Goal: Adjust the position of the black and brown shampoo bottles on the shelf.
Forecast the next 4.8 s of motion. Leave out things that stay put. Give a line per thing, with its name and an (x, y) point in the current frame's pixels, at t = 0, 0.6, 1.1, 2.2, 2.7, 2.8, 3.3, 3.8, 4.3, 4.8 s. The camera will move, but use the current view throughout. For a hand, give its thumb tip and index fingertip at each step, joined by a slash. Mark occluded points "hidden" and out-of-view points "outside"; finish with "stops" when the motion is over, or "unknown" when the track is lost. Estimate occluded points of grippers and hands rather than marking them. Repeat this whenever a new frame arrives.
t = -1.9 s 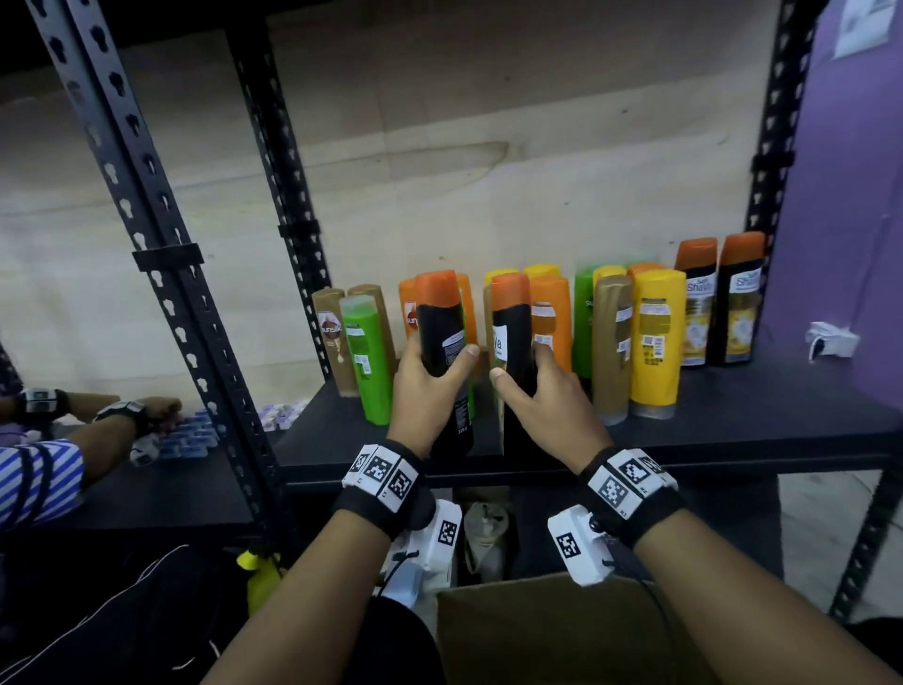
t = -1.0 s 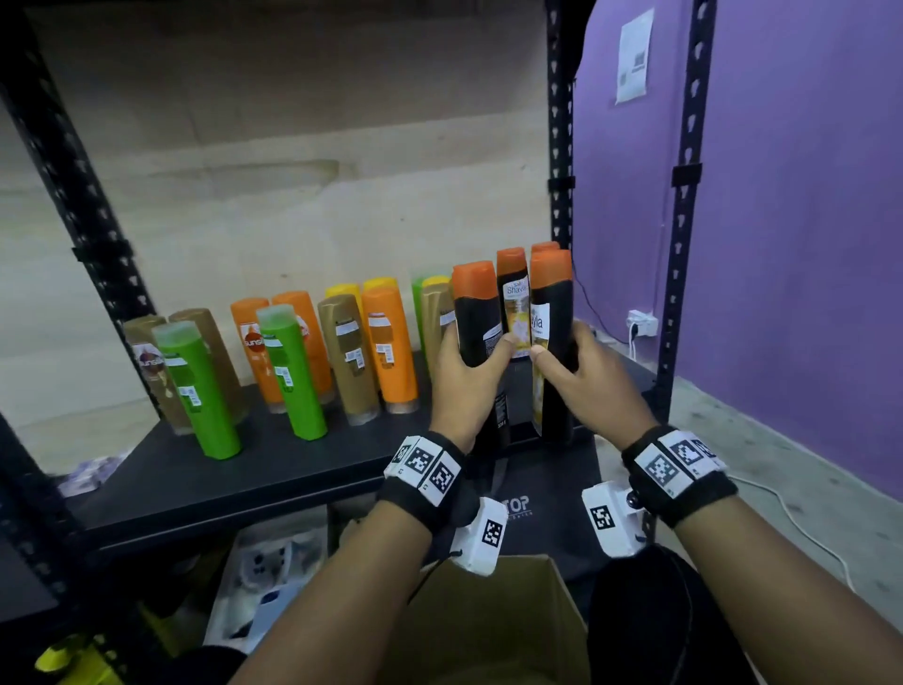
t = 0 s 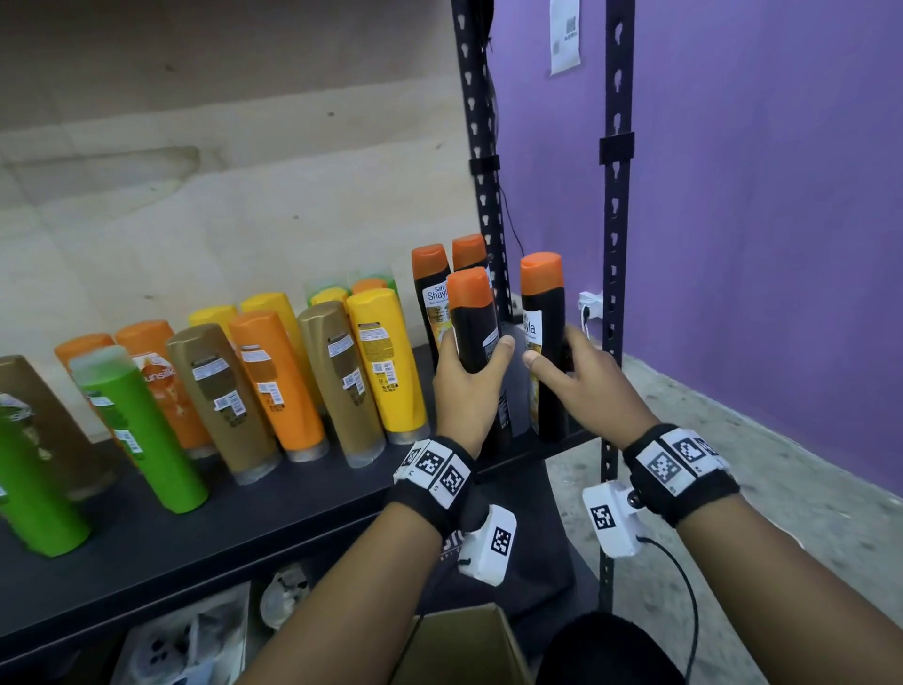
black shampoo bottle with orange cap: (481, 362) (470, 348) (473, 340) (474, 342) (474, 341) (473, 341) (480, 343) (479, 346) stops
black shampoo bottle with orange cap: (546, 347) (524, 333) stops
left hand: (508, 336)/(485, 320) (495, 324)/(472, 310) (501, 347)/(486, 338) (500, 347)/(486, 341) (499, 345)/(486, 340) (482, 342)/(480, 336) (484, 348)/(467, 346) (494, 376)/(481, 359) (498, 373)/(462, 348) (495, 374)/(465, 347)
right hand: (529, 353)/(537, 334) (513, 341)/(518, 313) (515, 344)/(524, 322) (538, 345)/(533, 328) (542, 340)/(535, 322) (543, 337)/(535, 324) (542, 335)/(529, 342) (539, 336)/(526, 343) (539, 336)/(526, 347) (541, 334)/(527, 339)

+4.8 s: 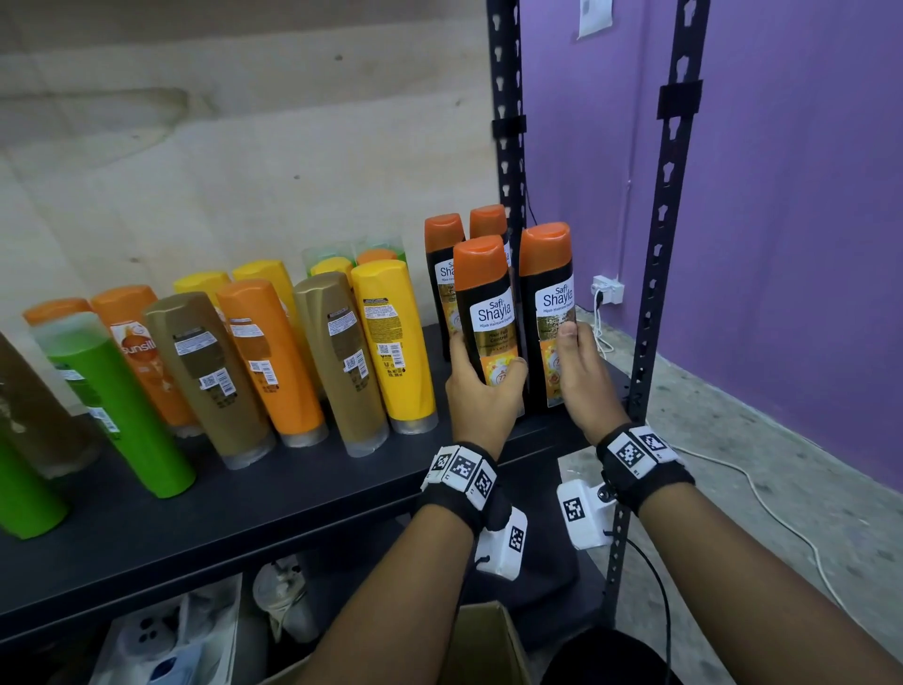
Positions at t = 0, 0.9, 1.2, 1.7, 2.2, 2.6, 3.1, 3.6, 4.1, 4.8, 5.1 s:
black shampoo bottle with orange cap: (490, 331) (496, 334) (501, 335) (501, 332) (486, 311) (475, 296) (469, 293) (465, 293) stops
black shampoo bottle with orange cap: (550, 318) (553, 320) (551, 321) (550, 320) (528, 302) (515, 292) (508, 288) stops
left hand: (513, 362)/(481, 331) (514, 307)/(463, 249) (518, 303)/(467, 235) (513, 316)/(461, 236) (499, 298)/(447, 231) (498, 291)/(440, 229) (485, 287)/(432, 227) (482, 288)/(430, 228) (480, 289)/(428, 229) (480, 301)/(417, 259) (496, 338)/(491, 357)
right hand: (569, 319)/(550, 324) (535, 309)/(573, 212) (534, 318)/(558, 211) (532, 316)/(560, 214) (508, 300)/(534, 211) (490, 289)/(519, 204) (489, 286)/(512, 204) (487, 283)/(512, 204) (487, 283)/(512, 204) (499, 303)/(528, 240) (515, 322)/(522, 321)

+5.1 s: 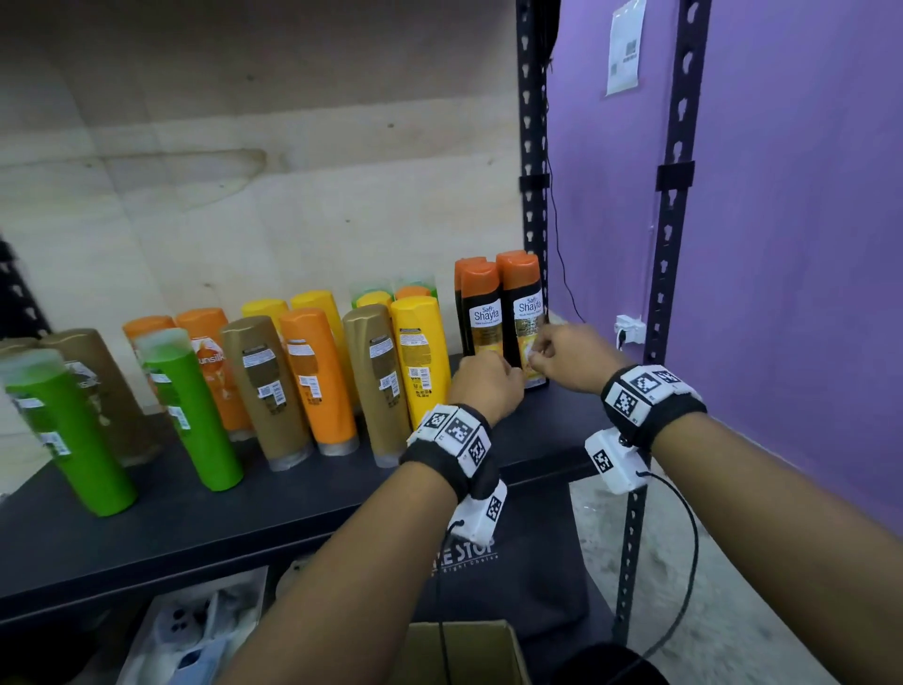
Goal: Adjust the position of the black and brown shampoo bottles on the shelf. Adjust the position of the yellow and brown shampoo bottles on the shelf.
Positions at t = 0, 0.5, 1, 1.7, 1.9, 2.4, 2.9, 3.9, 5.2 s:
brown shampoo bottle: (377, 386) (377, 386) (377, 386) (379, 381) (367, 387) (310, 401) stops
yellow shampoo bottle: (422, 370) (422, 370) (422, 370) (425, 371) (425, 372) (426, 372) (426, 373) (459, 370) (545, 350)
yellow shampoo bottle: (372, 299) (372, 299) (372, 299) (372, 299) (372, 299) (372, 299) (372, 299) (383, 362) (455, 341)
left hand: (514, 368)/(508, 385) (437, 409)/(426, 431) (384, 404)/(360, 407) (395, 420)/(374, 417) (383, 424)/(361, 416) (330, 439)/(308, 444) (327, 452)/(322, 478) (405, 388)/(374, 378) (485, 364)/(458, 356)
right hand: (531, 355)/(538, 354) (470, 392)/(481, 401) (434, 385)/(451, 356) (423, 401)/(447, 372) (425, 401)/(448, 372) (425, 402)/(447, 375) (422, 403)/(447, 375) (450, 396)/(477, 371) (536, 372)/(551, 353)

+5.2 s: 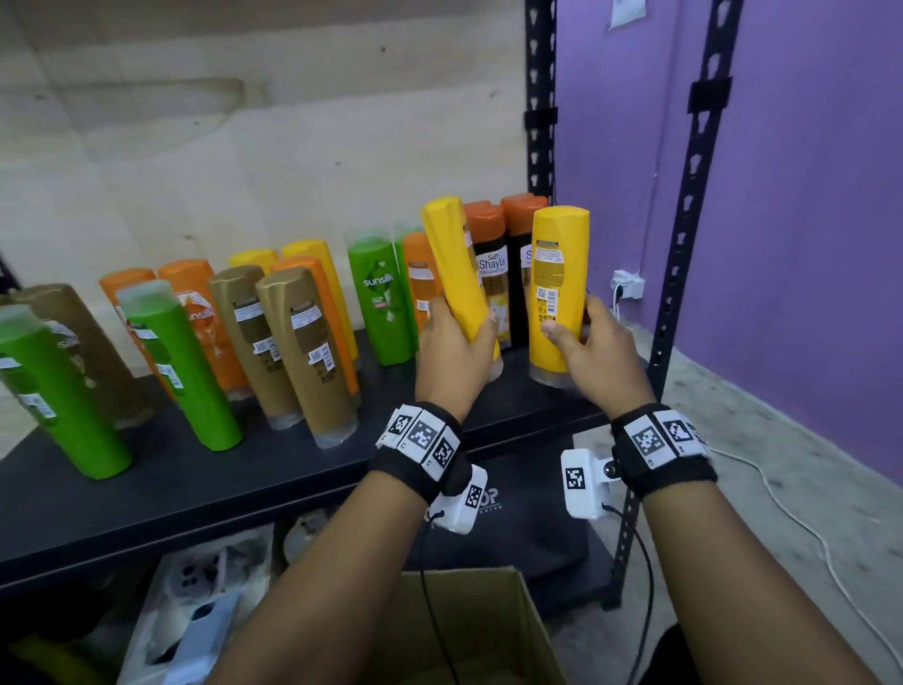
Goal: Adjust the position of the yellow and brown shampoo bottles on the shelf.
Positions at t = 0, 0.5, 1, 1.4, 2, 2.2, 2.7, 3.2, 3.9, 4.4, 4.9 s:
brown shampoo bottle: (308, 357) (308, 357) (308, 357) (308, 357) (308, 357) (308, 357) (308, 352) (288, 361) (240, 370) stops
yellow shampoo bottle: (557, 297) (592, 301) stops
yellow shampoo bottle: (463, 288) (532, 300) stops
orange shampoo bottle: (423, 297) (423, 297) (423, 297) (423, 297) (423, 297) (423, 297) (432, 305) (392, 328) (299, 358) (310, 350) (306, 352)
left hand: (494, 313)/(464, 306) (554, 328)/(522, 308) (554, 330)/(521, 307) (510, 342)/(504, 352) (389, 383)/(387, 394) (356, 383)/(360, 383) (330, 373)/(280, 343) (312, 381)/(267, 354) (267, 388)/(218, 357) (262, 385)/(210, 354) (268, 390)/(214, 359)
right hand: (547, 320)/(562, 301) (580, 324)/(596, 306) (572, 329)/(610, 304) (569, 338)/(576, 342) (428, 387)/(434, 390) (424, 379)/(430, 377) (426, 315)/(455, 287) (389, 337)/(409, 304) (299, 372)/(332, 326) (308, 381)/(353, 334) (301, 379)/(333, 337)

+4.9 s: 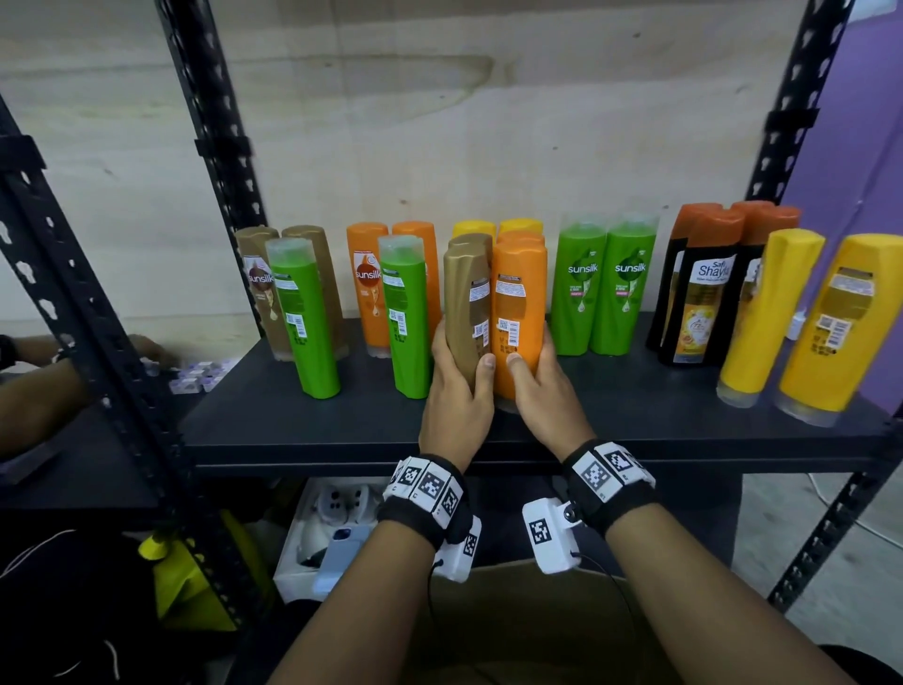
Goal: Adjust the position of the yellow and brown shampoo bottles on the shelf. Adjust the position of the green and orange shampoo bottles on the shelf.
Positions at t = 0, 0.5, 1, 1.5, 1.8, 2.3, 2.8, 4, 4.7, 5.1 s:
green shampoo bottle: (303, 319) (303, 319) (303, 319) (306, 313) (307, 315) (304, 324) (308, 331) (581, 349) (597, 325) (597, 321)
green shampoo bottle: (406, 318) (406, 318) (406, 318) (407, 310) (412, 312) (394, 328) (390, 333) (686, 359) (676, 326) (669, 327)
left hand: (489, 354)/(445, 315) (485, 357)/(456, 321) (358, 355)/(358, 376) (337, 355)/(281, 331) (336, 355)/(287, 333) (333, 358)/(282, 335) (332, 329)/(293, 316) (622, 342)/(592, 326) (632, 322)/(592, 307) (632, 334)/(595, 324)
right hand: (512, 350)/(540, 316) (520, 371)/(547, 332) (428, 366)/(428, 369) (378, 365)/(435, 303) (396, 361)/(429, 320) (365, 366)/(394, 331) (358, 319)/(375, 306) (679, 331)/(680, 319) (666, 306)/(673, 296) (700, 315)/(667, 304)

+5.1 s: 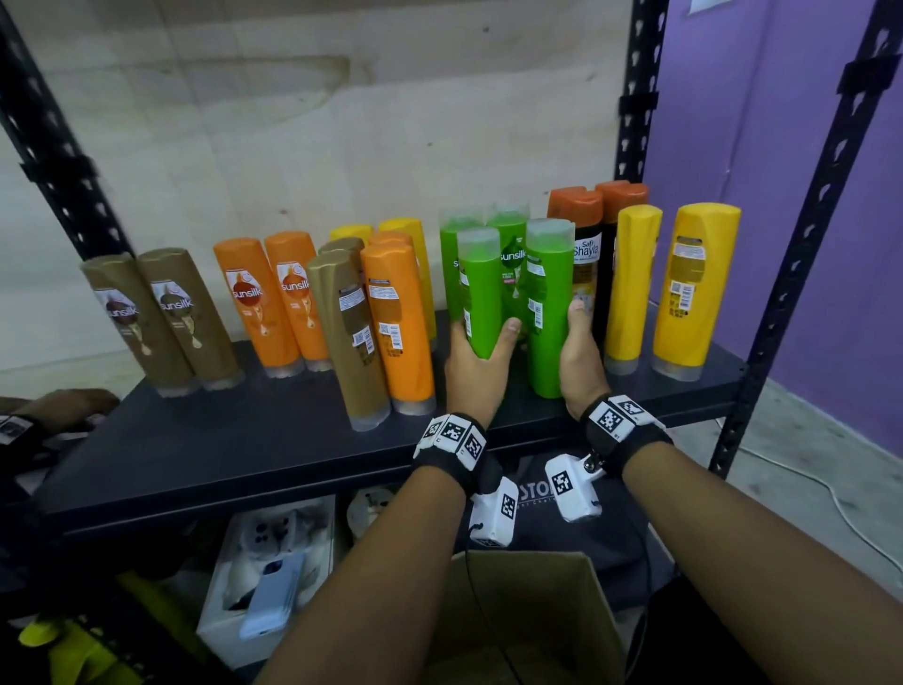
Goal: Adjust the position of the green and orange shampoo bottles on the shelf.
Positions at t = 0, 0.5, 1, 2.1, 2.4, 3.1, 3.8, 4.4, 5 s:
green shampoo bottle: (483, 311) (481, 310) (482, 309) (482, 317) (484, 318) (490, 318) (480, 291) stops
green shampoo bottle: (549, 308) (540, 309) (542, 308) (542, 310) (542, 310) (539, 312) (521, 287) stops
left hand: (511, 320)/(483, 314) (506, 325)/(474, 320) (508, 326)/(471, 328) (501, 330)/(465, 314) (501, 315)/(460, 275) (502, 276)/(454, 232) (485, 257)/(448, 219) (481, 251)/(438, 211) (485, 259)/(428, 209)
right hand: (567, 294)/(544, 286) (546, 315)/(539, 319) (554, 306)/(538, 317) (548, 309)/(551, 302) (540, 275)/(589, 212) (523, 285)/(557, 210) (506, 267)/(535, 203) (500, 264)/(530, 202) (507, 272)/(547, 194)

